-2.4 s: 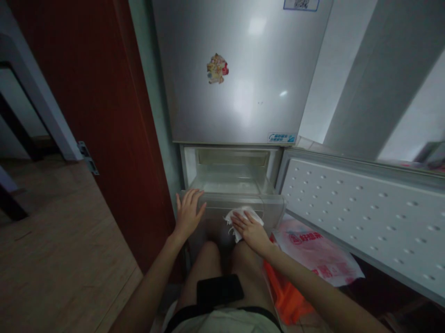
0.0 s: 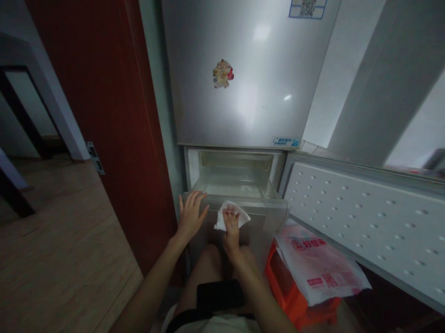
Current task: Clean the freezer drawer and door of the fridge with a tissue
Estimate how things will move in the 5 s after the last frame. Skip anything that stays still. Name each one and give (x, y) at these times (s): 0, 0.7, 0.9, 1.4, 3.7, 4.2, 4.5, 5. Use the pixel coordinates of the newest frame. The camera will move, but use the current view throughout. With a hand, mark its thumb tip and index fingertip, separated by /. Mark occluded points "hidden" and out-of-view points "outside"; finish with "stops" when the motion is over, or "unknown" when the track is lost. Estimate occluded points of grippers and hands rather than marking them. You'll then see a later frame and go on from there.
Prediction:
white tissue: (232, 216) (215, 224) (217, 215) (217, 233) hidden (269, 201) (265, 196) (260, 191)
clear plastic freezer drawer: (234, 206) (233, 208) (233, 207) (232, 207) (233, 204) (235, 195) (236, 191) (233, 187)
left hand: (207, 205)/(207, 195) (207, 206)/(206, 195) (206, 206)/(206, 195) (207, 206)/(207, 195) (212, 215)/(200, 200) (214, 207)/(209, 191) (212, 202)/(210, 186) (207, 197)/(207, 181)
right hand: (227, 226)/(223, 212) (212, 231)/(204, 219) (213, 226)/(206, 214) (215, 237)/(206, 230) unknown

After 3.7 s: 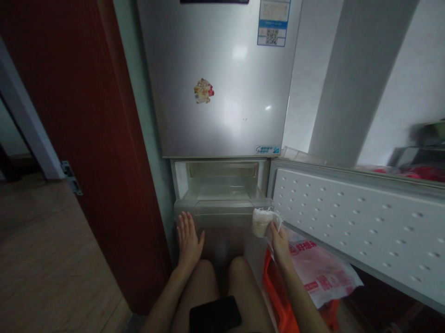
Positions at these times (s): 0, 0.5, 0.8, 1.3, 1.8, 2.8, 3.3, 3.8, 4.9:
white tissue: hidden (259, 208) (254, 203) (249, 199) (248, 196) (248, 191) (247, 191) (247, 191) (247, 195)
clear plastic freezer drawer: (222, 215) (225, 205) (225, 200) (222, 196) (223, 195) (223, 191) (222, 190) stops
left hand: (202, 229)/(188, 214) (204, 220)/(198, 204) (202, 215)/(199, 198) (196, 209)/(196, 193) (198, 207)/(197, 192) (199, 204)/(199, 188) stops

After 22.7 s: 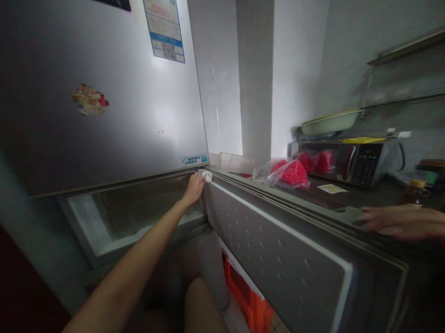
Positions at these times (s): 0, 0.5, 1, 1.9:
white tissue: (206, 176) (227, 184) (374, 296) (339, 252)
freezer door with dimpled white lining: hidden (266, 247) (255, 236) (258, 234)
left hand: (205, 179)/(206, 180) (225, 188)/(226, 192) (384, 311)/(356, 287) (349, 263)/(338, 250)

